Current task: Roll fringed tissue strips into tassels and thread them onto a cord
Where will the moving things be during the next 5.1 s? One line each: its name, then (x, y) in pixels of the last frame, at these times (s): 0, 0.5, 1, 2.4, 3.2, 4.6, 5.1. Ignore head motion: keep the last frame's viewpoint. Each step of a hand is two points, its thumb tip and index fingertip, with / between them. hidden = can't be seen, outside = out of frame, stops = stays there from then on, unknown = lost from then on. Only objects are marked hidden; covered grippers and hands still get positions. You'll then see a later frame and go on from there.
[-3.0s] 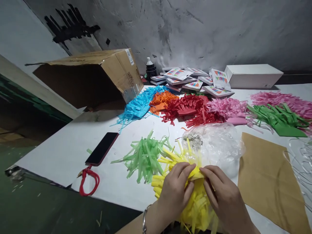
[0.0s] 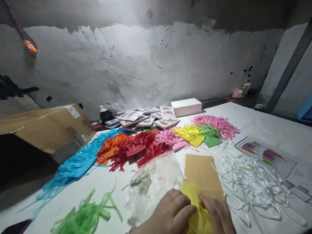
yellow fringed tissue tassel: (195, 208) outside outside outside outside outside outside
left hand: (193, 217)/(198, 213) outside unknown

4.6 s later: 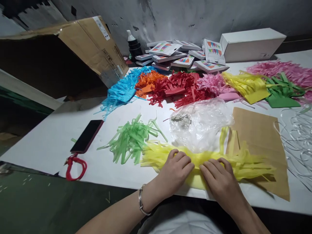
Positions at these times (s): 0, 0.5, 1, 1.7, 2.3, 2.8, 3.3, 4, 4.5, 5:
yellow fringed tissue tassel: (197, 162) (197, 160) (195, 159) (197, 163) (195, 163) (198, 164) (198, 161) (207, 168) (205, 166) (202, 156)
left hand: (191, 166)/(192, 168) (183, 157)/(180, 161) (188, 160)/(186, 155) (184, 164)/(183, 168) (189, 165)/(189, 169) (187, 166)/(187, 170) (192, 167)/(190, 171) (199, 185)/(205, 180) (214, 163)/(204, 167) (198, 129)/(199, 134)
right hand: (206, 171)/(198, 169) (208, 157)/(211, 167) (202, 164)/(199, 166) (211, 169)/(211, 173) (200, 168)/(197, 171) (215, 171)/(209, 173) (206, 170)/(199, 171) (256, 176)/(247, 160) unknown

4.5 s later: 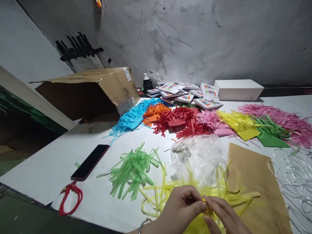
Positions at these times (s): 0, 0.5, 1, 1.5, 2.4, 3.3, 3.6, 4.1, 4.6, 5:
yellow fringed tissue tassel: (202, 209) (201, 200) (200, 194) (200, 190) (200, 203) (202, 220) (202, 228) outside outside (168, 218)
yellow fringed tissue tassel: (219, 192) (219, 192) (219, 192) (219, 192) (219, 192) (219, 192) (219, 192) (219, 192) (219, 192) (201, 217)
left hand: (209, 207)/(202, 211) (197, 167)/(198, 172) (194, 158)/(196, 161) (204, 167)/(200, 167) (207, 184)/(200, 185) (208, 209)/(203, 210) (212, 222)/(203, 218) (204, 230)/(200, 231) (185, 230)/outside (150, 200)/(150, 201)

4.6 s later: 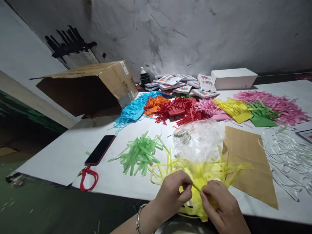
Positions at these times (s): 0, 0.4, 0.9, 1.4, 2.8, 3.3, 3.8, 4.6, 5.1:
yellow fringed tissue tassel: (195, 195) (174, 185) (158, 152) stops
yellow fringed tissue tassel: (202, 173) (201, 174) (201, 176) (202, 187) (200, 187) (199, 185) (195, 186) (194, 186) (197, 187)
left hand: (188, 187)/(193, 189) (158, 168)/(158, 169) (194, 197)/(197, 180) (192, 195)/(197, 198) (189, 189)/(196, 190) (187, 180)/(185, 187) (192, 184)/(193, 188) (188, 184)/(189, 186) (190, 185)/(190, 189)
right hand: (203, 193)/(202, 199) (195, 192)/(190, 179) (199, 201)/(197, 182) (216, 202)/(208, 196) (210, 191)/(204, 192) (209, 184)/(206, 183) (199, 188)/(196, 191) (201, 186)/(199, 191) (207, 188)/(203, 193)

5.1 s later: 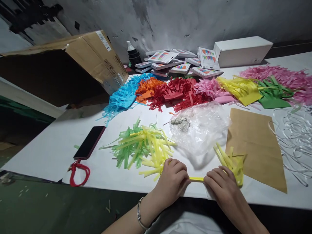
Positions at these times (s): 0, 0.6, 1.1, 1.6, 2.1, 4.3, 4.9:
yellow fringed tissue tassel: (196, 179) (198, 178) (197, 190) (196, 181) (199, 162) (173, 168) (157, 142)
left hand: (189, 177)/(189, 180) (192, 178)/(193, 183) (207, 198)/(201, 196) (202, 177)/(199, 177) (195, 135)/(194, 142) (162, 156)/(163, 162) (195, 155)/(197, 148)
right hand: (208, 179)/(203, 184) (210, 179)/(204, 182) (213, 191)/(204, 188) (205, 182)/(198, 167) (210, 144)/(204, 150) unknown

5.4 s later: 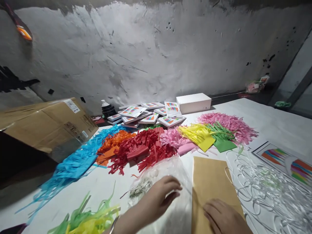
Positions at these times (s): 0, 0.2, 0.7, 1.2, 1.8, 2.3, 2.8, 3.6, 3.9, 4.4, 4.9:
stack of light pink fringed tissue sheets: (176, 140) (176, 140) (174, 135) (172, 135) (63, 217) outside outside outside outside outside outside
left hand: (178, 190)/(184, 190) (193, 152)/(193, 149) (188, 145)/(187, 141) (173, 118)/(172, 117) (33, 217)/(53, 186) outside/(79, 226) outside outside outside outside outside

